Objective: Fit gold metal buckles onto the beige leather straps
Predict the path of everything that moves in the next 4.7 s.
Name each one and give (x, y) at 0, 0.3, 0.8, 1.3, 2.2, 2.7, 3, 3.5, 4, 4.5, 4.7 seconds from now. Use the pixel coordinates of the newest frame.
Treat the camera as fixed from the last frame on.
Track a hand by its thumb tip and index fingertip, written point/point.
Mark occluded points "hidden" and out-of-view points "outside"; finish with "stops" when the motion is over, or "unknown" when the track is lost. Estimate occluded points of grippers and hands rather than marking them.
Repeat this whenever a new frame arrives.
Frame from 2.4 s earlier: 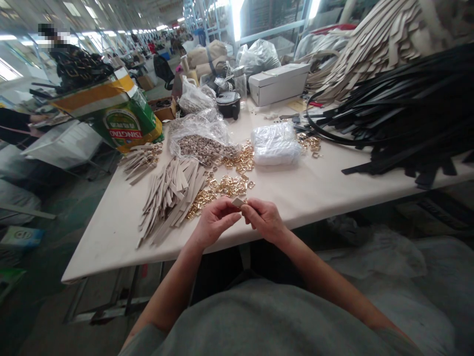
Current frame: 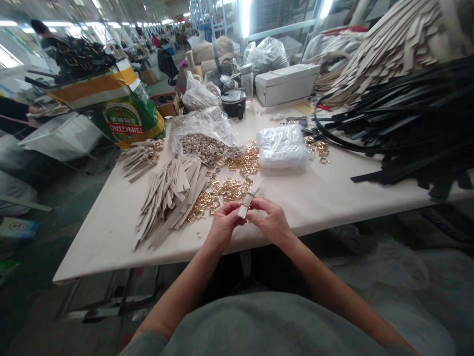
beige leather strap with buckle: (247, 202) (251, 186) (266, 174) (262, 183) (233, 184) (239, 196) (242, 198) (240, 198) (238, 193) (230, 198) (233, 204)
small beige keeper loop: hidden hidden (219, 169) (232, 177) (236, 204) (243, 211) (246, 212) (246, 211) (247, 216) (243, 213) (243, 215)
left hand: (246, 209)/(244, 207) (256, 215)/(254, 215) (220, 172)/(221, 173) (233, 177)/(230, 175) (236, 203)/(234, 201) (241, 210)/(244, 210) (243, 211)/(246, 211) (244, 215)/(244, 210) (249, 218)/(250, 215) (242, 206)/(243, 203) (245, 207)/(245, 211)
right hand: (242, 212)/(243, 207) (249, 206)/(244, 207) (268, 196)/(266, 201) (264, 199)/(263, 205) (242, 210)/(244, 216) (247, 218)/(252, 225) (245, 214)/(250, 222) (246, 212)/(252, 222) (248, 223)/(246, 222) (245, 218)/(246, 224) (243, 220)/(246, 224)

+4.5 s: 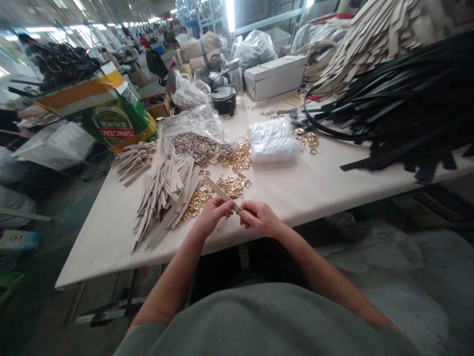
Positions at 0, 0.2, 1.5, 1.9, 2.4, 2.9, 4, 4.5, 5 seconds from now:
beige leather strap with buckle: (223, 195) (226, 200) (229, 200) (153, 191) hidden hidden hidden hidden hidden
left hand: (234, 202)/(236, 199) (238, 202)/(238, 207) (245, 205)/(250, 203) (166, 186)/(174, 184) (150, 177)/(147, 183) (155, 191)/(155, 191) (150, 178)/(145, 177) (155, 180)/(149, 178) (131, 181)/(126, 175)
right hand: (238, 213)/(240, 219) (237, 215)/(240, 220) (242, 209)/(238, 209) (244, 207)/(242, 206) (243, 210)/(242, 210) (243, 210)/(242, 211) (252, 195)/(252, 202) (252, 197)/(252, 202) (251, 195)/(249, 203)

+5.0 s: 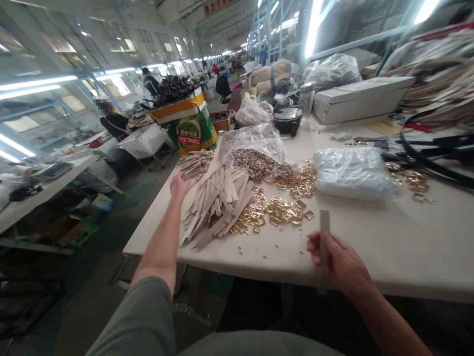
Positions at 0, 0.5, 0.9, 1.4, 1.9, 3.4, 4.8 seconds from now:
beige leather strap: (324, 251) (305, 283) (284, 260) (308, 245) (305, 288) (294, 287) (318, 244)
left hand: (189, 181)/(186, 175) (280, 245)/(279, 227) (264, 236)/(262, 220) (300, 292)/(313, 298) (267, 232)/(262, 222) (285, 260)/(282, 258) (300, 232)/(296, 239)
right hand: (317, 230)/(308, 238) (286, 264)/(291, 286) (290, 275)/(280, 262) (304, 245)/(288, 244) (292, 276)/(284, 290) (288, 268)/(282, 267) (319, 246)/(317, 251)

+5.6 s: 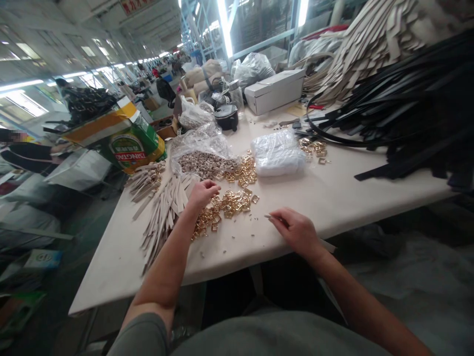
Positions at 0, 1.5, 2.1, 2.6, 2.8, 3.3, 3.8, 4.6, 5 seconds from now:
beige leather strap: (296, 230) (287, 229) (283, 233) (286, 235) (285, 233) (250, 233) (250, 241) (266, 260) (250, 255)
small beige keeper loop: hidden (225, 198) (222, 224) (245, 221) stops
small beige keeper loop: hidden hidden hidden hidden (222, 205) (239, 231) (240, 240) (246, 268) (249, 252)
left hand: (219, 187)/(219, 190) (221, 194)/(220, 197) (225, 224)/(224, 222) (221, 208)/(224, 207) (222, 210)/(224, 210) (241, 231)/(240, 227) (241, 240)/(240, 235) (245, 266)/(245, 264) (249, 258)/(249, 253)
right hand: (269, 217)/(270, 220) (265, 218)/(265, 221) (264, 223)/(264, 226) (264, 223)/(263, 226) (264, 224)/(264, 226) (247, 229)/(243, 231) (248, 242)/(246, 244) (249, 271)/(248, 272) (254, 258)/(240, 241)

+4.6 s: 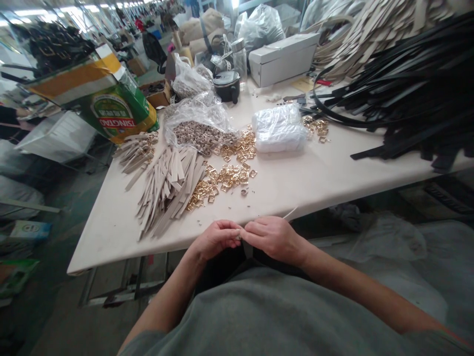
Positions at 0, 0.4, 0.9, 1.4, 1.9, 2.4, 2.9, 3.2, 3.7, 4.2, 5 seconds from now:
beige leather strap: (261, 227) (246, 222) (242, 216) (245, 211) (247, 209) (250, 217) (250, 211) (256, 205) (257, 204) (245, 207) (235, 207)
small beige keeper loop: (241, 233) (246, 220) (243, 215) (244, 210) (246, 209) hidden hidden hidden hidden hidden hidden
gold metal buckle: hidden hidden hidden hidden hidden hidden hidden hidden (210, 196) (223, 199) (226, 198)
left hand: (241, 232)/(241, 231) (245, 225)/(245, 221) (242, 218)/(240, 210) (235, 210)/(233, 213) (212, 194)/(211, 196) (243, 213)/(238, 220) (238, 207)/(236, 214) (213, 203)/(212, 199) (209, 196)/(212, 195) (221, 196)/(220, 190) (226, 199)/(221, 188)
right hand: (245, 235)/(243, 237) (249, 226)/(238, 210) (247, 217)/(246, 224) (247, 211)/(247, 218) (251, 212)/(250, 218) (246, 219)/(247, 215) (253, 212)/(253, 216) (257, 205)/(258, 209) (257, 205)/(258, 208) (243, 207)/(245, 208) (234, 209)/(235, 211)

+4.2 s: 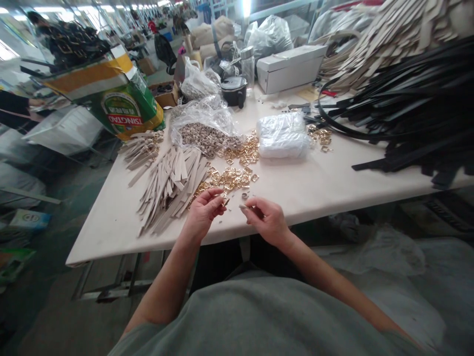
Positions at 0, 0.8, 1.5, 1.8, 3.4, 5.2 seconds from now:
beige leather strap: (246, 210) (236, 210) (238, 213) (235, 214) (240, 220) hidden
gold metal buckle: (224, 201) (228, 200) (227, 205) (230, 207) (235, 213) hidden
left hand: (223, 198)/(222, 192) (228, 201)/(223, 190) (223, 203)/(222, 203) (228, 205)/(227, 205) (234, 212)/(231, 209) unknown
right hand: (244, 210)/(245, 211) (235, 211)/(236, 213) (236, 215)/(238, 217) stops

